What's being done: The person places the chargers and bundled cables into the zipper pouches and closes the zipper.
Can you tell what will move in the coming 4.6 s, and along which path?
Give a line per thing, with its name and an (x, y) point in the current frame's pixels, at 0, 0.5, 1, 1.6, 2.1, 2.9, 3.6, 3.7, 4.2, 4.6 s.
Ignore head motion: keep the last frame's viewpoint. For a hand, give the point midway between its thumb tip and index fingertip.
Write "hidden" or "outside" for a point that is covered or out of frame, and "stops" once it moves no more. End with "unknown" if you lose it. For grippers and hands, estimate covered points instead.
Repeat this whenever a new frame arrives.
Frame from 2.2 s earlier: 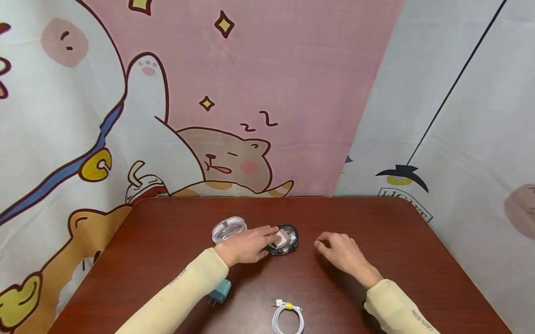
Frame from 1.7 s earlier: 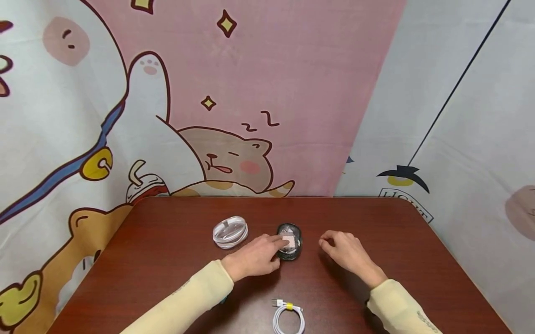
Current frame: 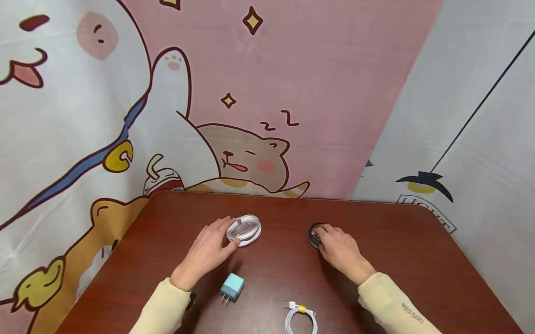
black-rimmed clear zipper pouch with pink charger: (322, 237) (336, 231) (337, 230) stops
white-rimmed clear zipper pouch: (244, 230) (244, 230) (244, 230) (245, 231) (246, 230) (256, 237) (272, 247) (274, 248) (275, 253) (278, 256)
left hand: (242, 232) (241, 233) (242, 232) (253, 227) (253, 225) (260, 228) (275, 233) (276, 233) stops
right hand: (325, 240) (342, 235) (337, 234) (336, 238) (338, 243) (336, 245) (321, 252) (316, 255) (300, 264) (303, 270)

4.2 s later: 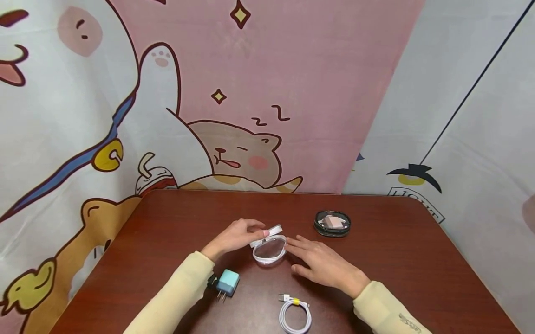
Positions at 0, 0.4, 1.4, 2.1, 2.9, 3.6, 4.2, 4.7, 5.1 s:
white-rimmed clear zipper pouch: (268, 248) (272, 251) (274, 255) stops
coiled white cable with yellow tie: (294, 315) (294, 315) (294, 315) (299, 318) (290, 271) (282, 254) (282, 266) stops
right hand: (294, 258) (297, 264) (304, 293) (307, 306) (299, 260) (292, 248) (288, 254) stops

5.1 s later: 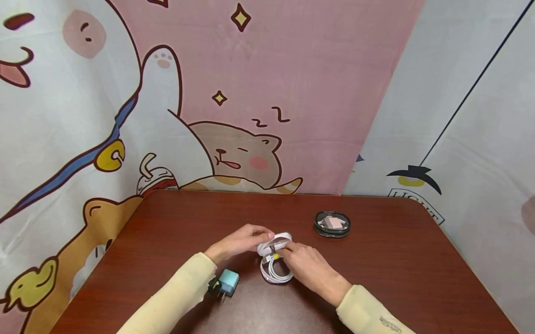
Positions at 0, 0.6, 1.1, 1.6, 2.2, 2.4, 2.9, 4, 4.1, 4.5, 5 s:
light blue charger plug: (228, 282) (228, 282) (228, 282) (228, 282) (228, 282) (231, 284) (259, 290) (287, 295) stops
left hand: (279, 238) (273, 235) (270, 238) (247, 245) (235, 280) (237, 285) (266, 293) (280, 254) (278, 249) (277, 246) (278, 251)
right hand: (288, 256) (299, 248) (301, 248) (303, 247) (307, 248) (308, 248) (314, 248) (318, 252) (317, 253) (313, 259) (300, 281)

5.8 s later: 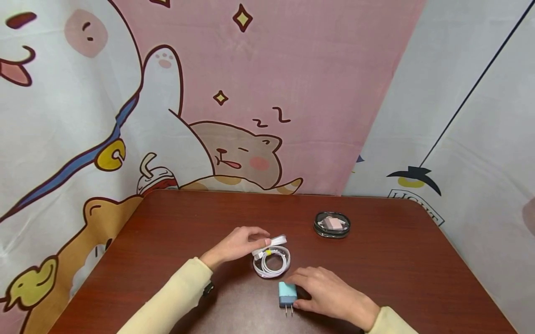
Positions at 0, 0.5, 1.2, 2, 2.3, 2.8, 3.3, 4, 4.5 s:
white-rimmed clear zipper pouch: (271, 258) (273, 257) (277, 255) (277, 255) (276, 256) (276, 256) (277, 254) (280, 255) (282, 255)
light blue charger plug: (288, 294) (288, 282) (285, 254) stops
left hand: (275, 240) (276, 238) (279, 237) (279, 237) (279, 238) (279, 238) (285, 245) (287, 254) (289, 251)
right hand: (295, 296) (296, 284) (295, 257) (290, 261) (290, 267) (294, 264) (316, 253) (316, 252) (310, 250)

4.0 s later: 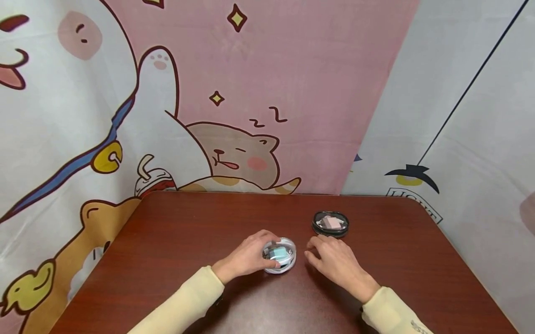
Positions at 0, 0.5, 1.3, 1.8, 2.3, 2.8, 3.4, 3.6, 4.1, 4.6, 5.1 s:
white-rimmed clear zipper pouch: (278, 255) (280, 255) (276, 255) (278, 255) (275, 253) (273, 251) stops
light blue charger plug: (279, 254) (280, 254) (278, 252) (279, 254) (277, 251) (274, 248) stops
left hand: (286, 255) (287, 251) (264, 239) (275, 254) (269, 259) (273, 256) (277, 247) (274, 246) (271, 248) (279, 248) (277, 248)
right hand: (314, 252) (308, 250) (289, 255) (294, 254) (296, 249) (302, 245) (309, 244) (308, 244) (303, 248) (293, 265) (289, 265)

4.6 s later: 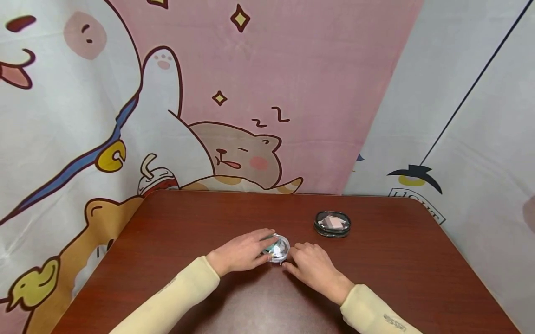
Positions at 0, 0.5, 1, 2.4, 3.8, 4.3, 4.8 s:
right hand: (294, 265) (291, 264) (290, 263) (304, 251) (298, 266) (301, 265) (305, 260)

